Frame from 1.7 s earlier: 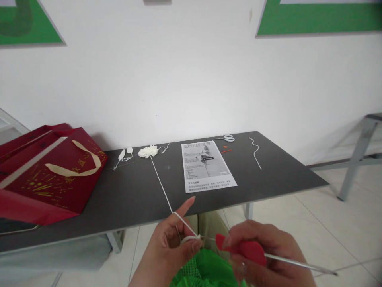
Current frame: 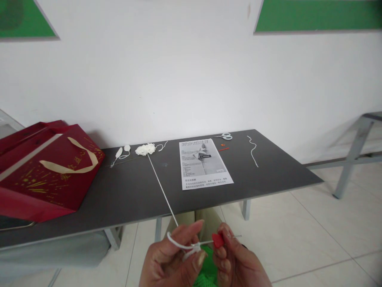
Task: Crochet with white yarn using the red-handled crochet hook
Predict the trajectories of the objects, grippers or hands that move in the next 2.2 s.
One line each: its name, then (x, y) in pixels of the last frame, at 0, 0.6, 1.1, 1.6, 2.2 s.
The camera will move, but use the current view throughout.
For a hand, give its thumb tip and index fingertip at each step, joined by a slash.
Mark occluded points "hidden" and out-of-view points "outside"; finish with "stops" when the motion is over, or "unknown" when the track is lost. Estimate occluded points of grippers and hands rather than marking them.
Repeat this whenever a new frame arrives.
red-handled crochet hook: (220, 240) (219, 241) (217, 236) (222, 234) (234, 236)
white yarn crochet piece: (195, 250) (197, 250) (192, 252) (191, 253) (192, 258)
right hand: (222, 229)/(219, 232) (220, 225)/(221, 237) (220, 221)/(218, 229) (223, 220)/(223, 227) (236, 224)/(236, 233)

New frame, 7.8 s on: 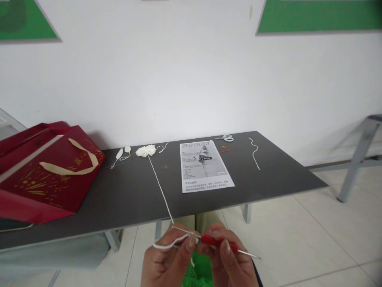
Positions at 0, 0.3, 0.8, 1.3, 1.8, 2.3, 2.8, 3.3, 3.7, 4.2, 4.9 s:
red-handled crochet hook: (218, 244) (225, 249) (236, 239) (225, 244) (230, 250) (232, 248) (228, 257) (220, 253) (212, 242) (219, 241) (224, 238)
white yarn crochet piece: (195, 238) (201, 235) (212, 241) (200, 255) (204, 261) (205, 258) (199, 250) (194, 245) (189, 244) (190, 248) (197, 246)
left hand: (197, 236)/(203, 238) (203, 237)/(208, 244) (161, 224)/(164, 224) (150, 206)/(156, 201) (148, 200)/(152, 198) (168, 267)/(171, 279) (199, 255)/(188, 209) (198, 243)/(185, 207) (193, 241)/(177, 203) (194, 246)/(181, 209) (204, 249)/(192, 215)
right hand: (224, 243)/(217, 236) (210, 248)/(212, 237) (216, 241)/(222, 230) (204, 256)/(211, 242) (209, 262)/(216, 246) (214, 262)/(221, 246) (209, 258)/(216, 248) (215, 251)/(206, 243) (218, 238)/(206, 233) (223, 235)/(215, 234) (230, 232)/(224, 230)

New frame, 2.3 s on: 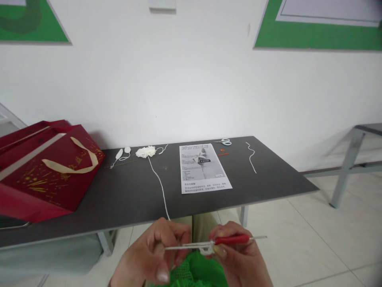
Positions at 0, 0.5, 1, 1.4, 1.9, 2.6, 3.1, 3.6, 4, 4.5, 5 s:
red-handled crochet hook: (232, 240) (228, 248) (221, 245) (213, 236) (219, 236) (224, 233) (224, 234) (223, 237) (219, 236) (220, 233) (218, 245)
white yarn crochet piece: (207, 249) (202, 242) (196, 239) (192, 238) (192, 241) (199, 239) (200, 243) (197, 243) (193, 241) (189, 236) (194, 237)
left hand: (175, 255)/(176, 268) (202, 246)/(190, 206) (201, 236)/(188, 205) (195, 234)/(180, 200) (197, 239)/(183, 207) (205, 241)/(194, 212) (207, 242)/(187, 203) (201, 240)/(184, 202) (197, 238)/(185, 206) (193, 231)/(177, 203) (198, 236)/(186, 203)
right hand: (216, 252)/(222, 239) (210, 249)/(217, 241) (216, 242)/(207, 237) (218, 232)/(207, 228) (222, 230)/(215, 230) (229, 228)/(223, 226) (228, 226)/(220, 226) (224, 230)/(217, 228) (221, 229)/(214, 229) (217, 231)/(215, 229) (223, 247)/(222, 238)

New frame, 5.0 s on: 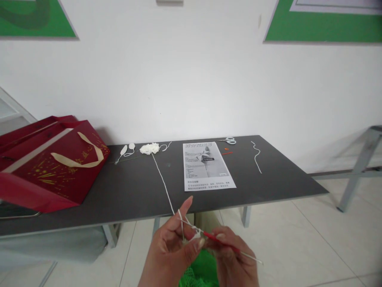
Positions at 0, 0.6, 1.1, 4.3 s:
red-handled crochet hook: (222, 244) (232, 233) (247, 232) (255, 252)
white yarn crochet piece: (198, 234) (203, 256) (201, 261) (192, 267)
left hand: (202, 234)/(190, 200) (212, 255)/(202, 212) (207, 261)/(202, 219) (194, 268)/(191, 230)
right hand: (227, 246)/(226, 237) (239, 220)/(232, 229) (257, 225)/(247, 233) (255, 244)/(246, 253)

